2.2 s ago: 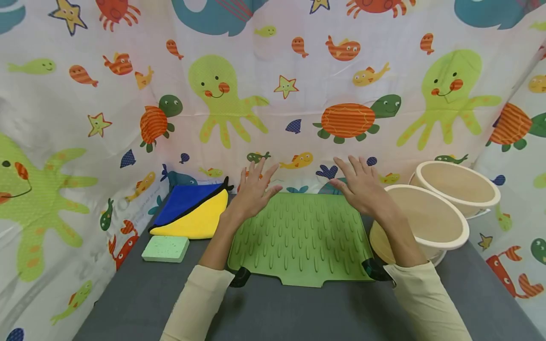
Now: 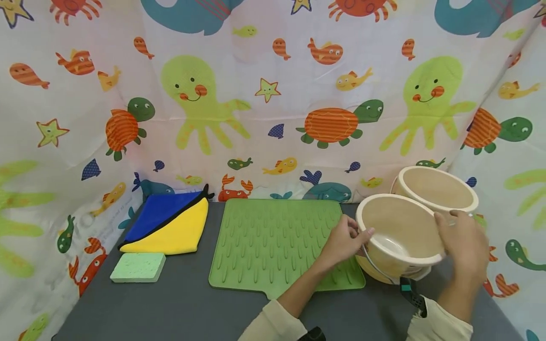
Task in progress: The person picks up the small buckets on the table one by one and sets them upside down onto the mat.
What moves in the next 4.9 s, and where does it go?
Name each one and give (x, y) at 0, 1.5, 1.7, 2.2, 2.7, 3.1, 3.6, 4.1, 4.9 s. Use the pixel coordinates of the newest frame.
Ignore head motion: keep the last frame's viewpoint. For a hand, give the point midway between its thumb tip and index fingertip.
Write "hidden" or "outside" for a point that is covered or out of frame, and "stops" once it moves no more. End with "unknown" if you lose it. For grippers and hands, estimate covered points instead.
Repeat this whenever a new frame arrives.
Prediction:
small cream plastic bucket: (398, 240) (313, 202) (307, 196) (290, 180) (269, 184) (263, 176) (253, 199) (249, 219) (250, 224)
left hand: (368, 226) (280, 194) (273, 191) (259, 182) (257, 182) (252, 185) (239, 224) (241, 193) (240, 205)
right hand: (445, 211) (348, 190) (342, 188) (325, 190) (300, 196) (283, 197) (270, 228) (269, 259) (265, 212)

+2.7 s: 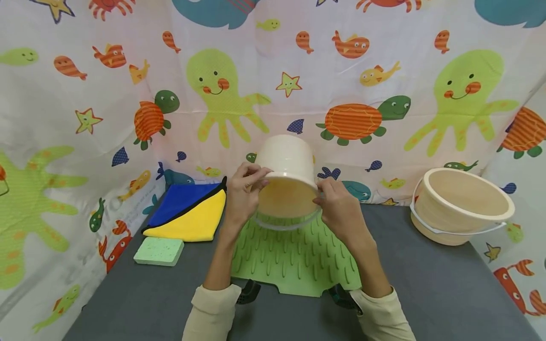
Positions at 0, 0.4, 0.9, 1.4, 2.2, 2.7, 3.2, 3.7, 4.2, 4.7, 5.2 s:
small cream plastic bucket: (286, 178) (280, 169) (270, 192) (265, 212) (265, 217) stops
left hand: (274, 176) (269, 179) (255, 217) (257, 187) (256, 199) (257, 193) (257, 195) stops
right hand: (316, 193) (299, 192) (284, 223) (282, 253) (281, 206) (282, 201) (286, 201) (292, 200) (332, 185) (386, 174) (417, 180)

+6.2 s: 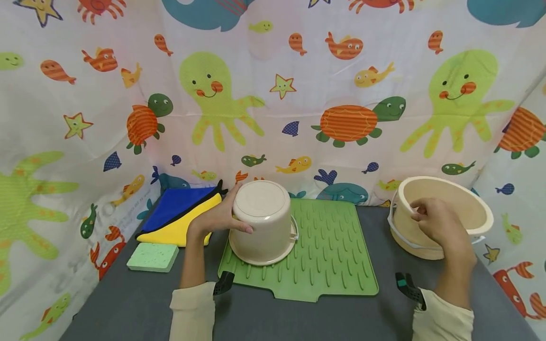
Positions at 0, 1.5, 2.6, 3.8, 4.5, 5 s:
small cream plastic bucket: (438, 217) (384, 204) (350, 201) (341, 172) (342, 222) (340, 231)
left hand: (256, 201) (303, 188) (321, 211) (334, 181) (327, 258) (325, 275)
right hand: (411, 210) (386, 220) (391, 182) (369, 182) (357, 265) (355, 277)

